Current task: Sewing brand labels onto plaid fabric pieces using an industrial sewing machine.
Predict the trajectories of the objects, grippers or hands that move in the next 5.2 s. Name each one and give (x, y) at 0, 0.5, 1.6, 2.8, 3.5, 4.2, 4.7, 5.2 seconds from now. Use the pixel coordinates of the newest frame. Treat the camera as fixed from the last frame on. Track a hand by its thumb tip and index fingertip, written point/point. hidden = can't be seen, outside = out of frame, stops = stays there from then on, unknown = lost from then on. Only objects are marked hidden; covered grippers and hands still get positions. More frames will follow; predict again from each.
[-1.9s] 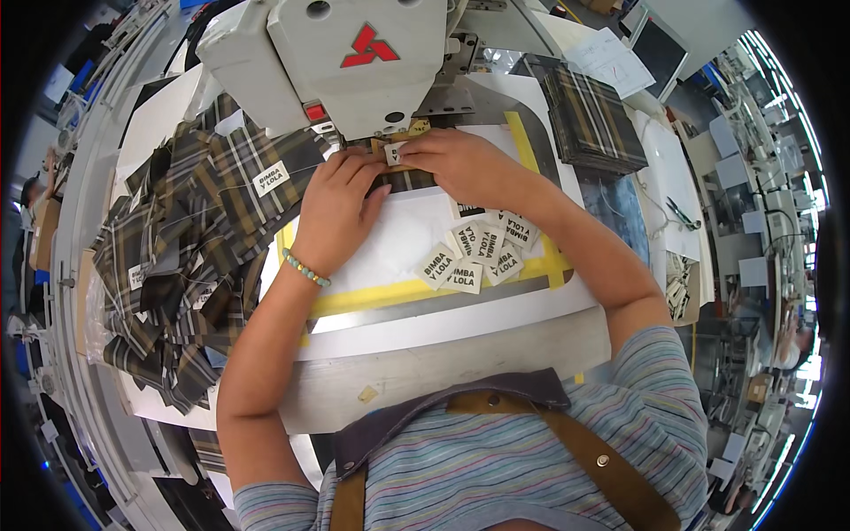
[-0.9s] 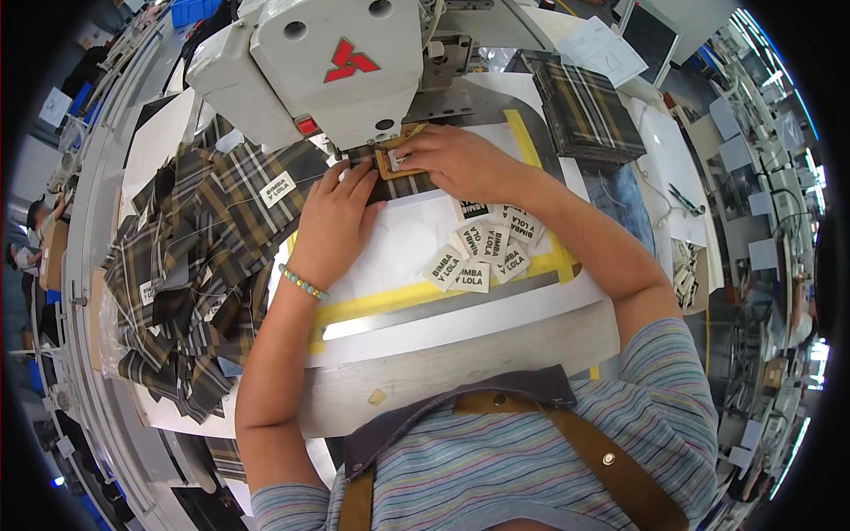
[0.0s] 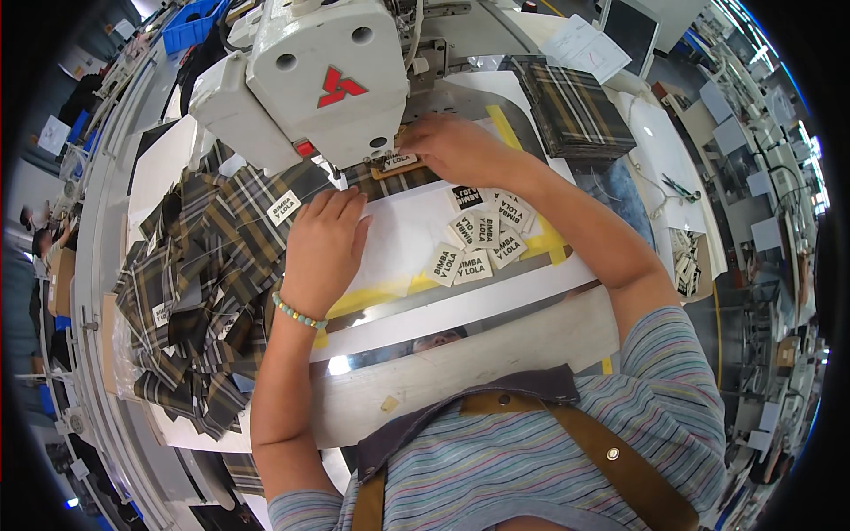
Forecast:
plaid fabric piece: (388, 177) (389, 175) (387, 191) (389, 191) (392, 186) (387, 175) (369, 182) (388, 184)
BIMBA Y LOLA label: (396, 159) (396, 159) (383, 170) (382, 172) (381, 176) (374, 165) (368, 168) (368, 168)
left hand: (368, 220)/(365, 195) (380, 238)/(382, 210) (376, 206)/(384, 178) (373, 208)/(382, 185) (364, 211)/(382, 185) (348, 202)/(366, 175) (326, 207)/(328, 181) (357, 212)/(345, 182)
right hand: (428, 159)/(397, 157) (448, 161)/(420, 158) (425, 184)/(395, 183) (422, 191)/(397, 184) (451, 162)/(431, 155) (452, 152)/(440, 145) (430, 194)/(414, 164) (449, 189)/(437, 164)

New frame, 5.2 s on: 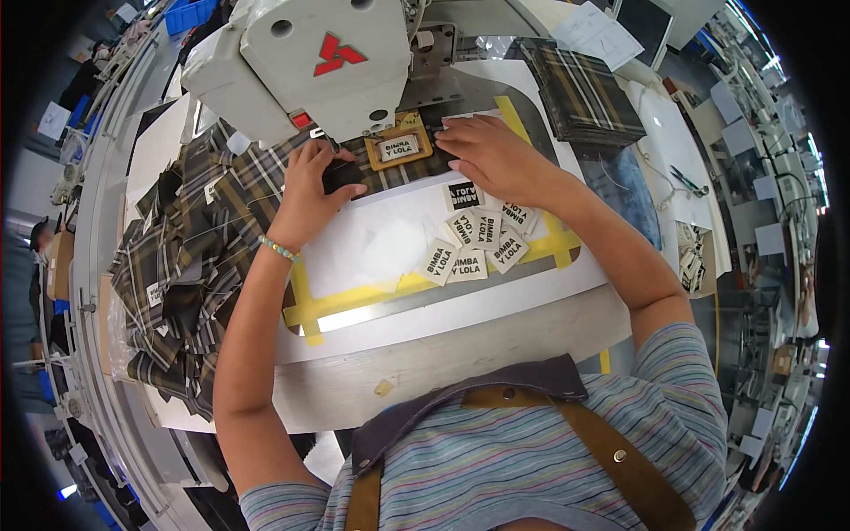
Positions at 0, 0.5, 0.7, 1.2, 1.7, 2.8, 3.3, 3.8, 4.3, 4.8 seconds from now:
plaid fabric piece: (389, 162) (386, 162) (388, 162) (391, 172) (265, 184) (265, 168) stops
BIMBA Y LOLA label: (398, 147) (396, 146) (395, 148) (402, 164) (260, 189) (267, 168) stops
thin white backing sheet: hidden hidden hidden hidden hidden (381, 237) (413, 212) (410, 192) (415, 201) (422, 155)
left hand: (356, 189)/(345, 159) (353, 168)/(343, 164) (356, 175)/(345, 170) (367, 188)/(356, 183) (229, 215)/(224, 208) (351, 208)/(344, 198) (409, 182)/(407, 179) (411, 198)/(409, 173) (400, 200)/(390, 157) (386, 198)/(390, 179)
right hand: (452, 168)/(441, 143) (444, 163)/(444, 151) (451, 165)/(450, 152) (454, 181)/(453, 174) (461, 175)/(466, 171) (434, 241)/(423, 224) (434, 229)/(432, 219) (435, 189)/(423, 175) (428, 191)/(416, 173) (451, 145)/(454, 144)

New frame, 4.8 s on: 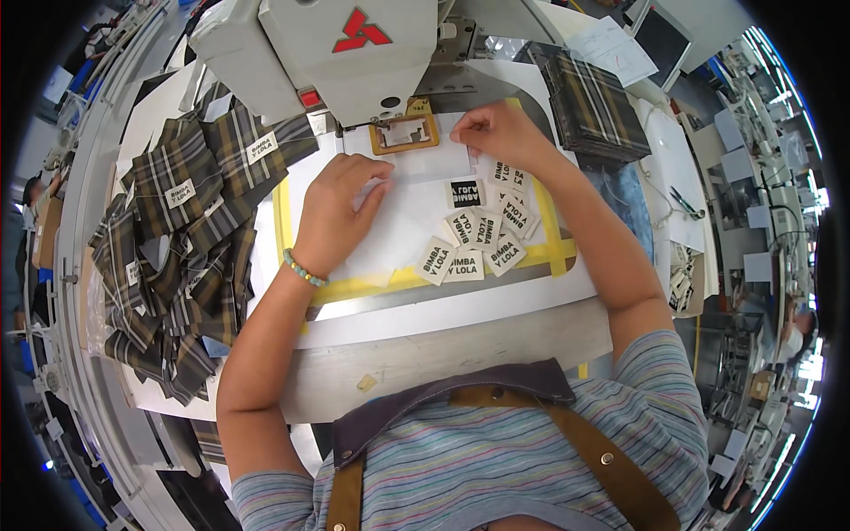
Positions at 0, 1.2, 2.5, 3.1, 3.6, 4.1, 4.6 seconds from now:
plaid fabric piece: (596, 106) (596, 106) (596, 106) (596, 106) (596, 106) (590, 97) (569, 87)
thin white backing sheet: (422, 149) (409, 146) (403, 147) (404, 148) (410, 145) stops
left hand: (381, 189)/(387, 170) (411, 219)/(417, 170) (422, 214)/(406, 158) (422, 216)/(406, 157) (410, 210)/(401, 153) (388, 198)/(387, 172) (404, 198)/(406, 172)
right hand: (453, 142)/(455, 141) (439, 132)/(434, 133) (436, 195)/(428, 156) (436, 194)/(428, 154) (591, 124)/(588, 103) (599, 131)/(598, 128) (571, 89)/(572, 79)

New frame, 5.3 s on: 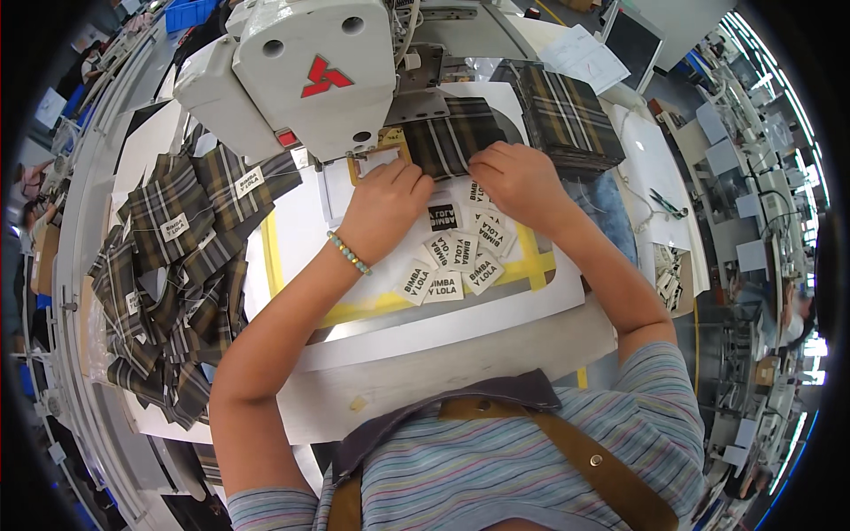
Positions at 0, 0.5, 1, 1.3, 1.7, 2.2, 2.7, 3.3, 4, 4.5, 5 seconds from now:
plaid fabric piece: (452, 138) (384, 163) (374, 170) (379, 172) (377, 173) (376, 171) (378, 171) (371, 183) stops
BIMBA Y LOLA label: (442, 216) (442, 216) (442, 216) (442, 216) (442, 216) (442, 216) (442, 216) (442, 216) (448, 219) (399, 210) (401, 220)
left hand: (413, 200)/(421, 186) (342, 226)/(347, 210) (327, 243)/(339, 204) (323, 243)/(339, 206) (320, 248)/(340, 214) (323, 250)/(337, 223) (322, 249)/(337, 221) (319, 243)/(331, 224) (397, 237)/(405, 225) (382, 197)/(396, 184) (386, 224)/(393, 183)
right hand: (483, 182)/(479, 175) (443, 190)/(439, 181) (442, 211)/(428, 172) (451, 202)/(444, 166) (452, 216)/(440, 180) (455, 224)/(441, 189) (453, 223)/(445, 189) (464, 209)/(456, 193) (464, 204)/(461, 206) (433, 218)/(427, 213) (412, 193)/(404, 177)

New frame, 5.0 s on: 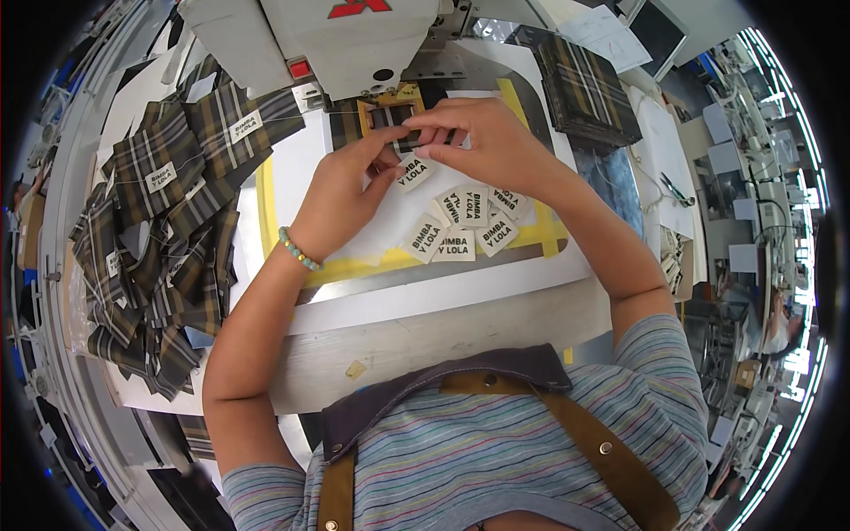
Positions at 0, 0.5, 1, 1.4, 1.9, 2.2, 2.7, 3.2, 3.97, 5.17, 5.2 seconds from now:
BIMBA Y LOLA label: (414, 171) (410, 157) (396, 116) (394, 117) (396, 118) (396, 118) (383, 120) (385, 120) (385, 120) (370, 114) (370, 114)
left hand: (393, 176)/(404, 134) (386, 169)/(393, 142) (385, 168)/(389, 131) (386, 173)/(387, 129) (388, 170)/(385, 129) (394, 169)/(391, 130) (347, 147)/(347, 115) (354, 159)/(359, 121) (359, 186)/(359, 151) (352, 190)/(369, 158) (350, 183)/(366, 151)
right hand: (426, 145)/(417, 128) (421, 148)/(412, 143) (406, 102)/(408, 100) (403, 103)/(404, 101) (432, 127)/(416, 120) (434, 130)/(411, 120) (415, 134)/(387, 127) (413, 136)/(384, 128) (411, 134)/(384, 131) (426, 125)/(397, 119) (421, 129)/(392, 123)

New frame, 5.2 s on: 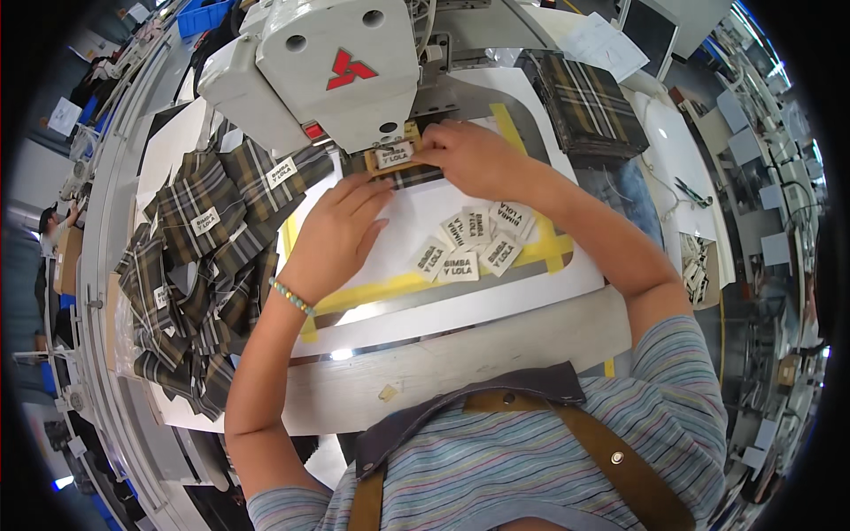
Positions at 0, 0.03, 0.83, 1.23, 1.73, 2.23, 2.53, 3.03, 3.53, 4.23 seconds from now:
plaid fabric piece: (397, 170) (394, 169) (400, 176) (399, 176) (394, 165) (381, 165) (381, 164) (398, 169) (394, 172) (392, 172)
BIMBA Y LOLA label: (393, 155) (393, 155) (387, 163) (386, 165) (384, 154) (376, 155) (376, 155) (398, 156) stops
left hand: (381, 229)/(393, 199) (379, 222)/(391, 192) (375, 195)/(389, 172) (371, 196)/(389, 173) (364, 181)/(389, 159) (326, 189)/(331, 161) (333, 192)/(330, 163) (360, 191)/(342, 164) (352, 192)/(341, 189) (356, 189)/(348, 199)
right hand: (444, 162)/(417, 159) (440, 166)/(413, 163) (490, 166)/(474, 155) (493, 163)/(477, 153) (490, 160)/(479, 152) (464, 155)/(449, 133) (428, 149)/(422, 128) (441, 153)/(441, 143) (454, 154)/(459, 149) (443, 178)/(442, 165)

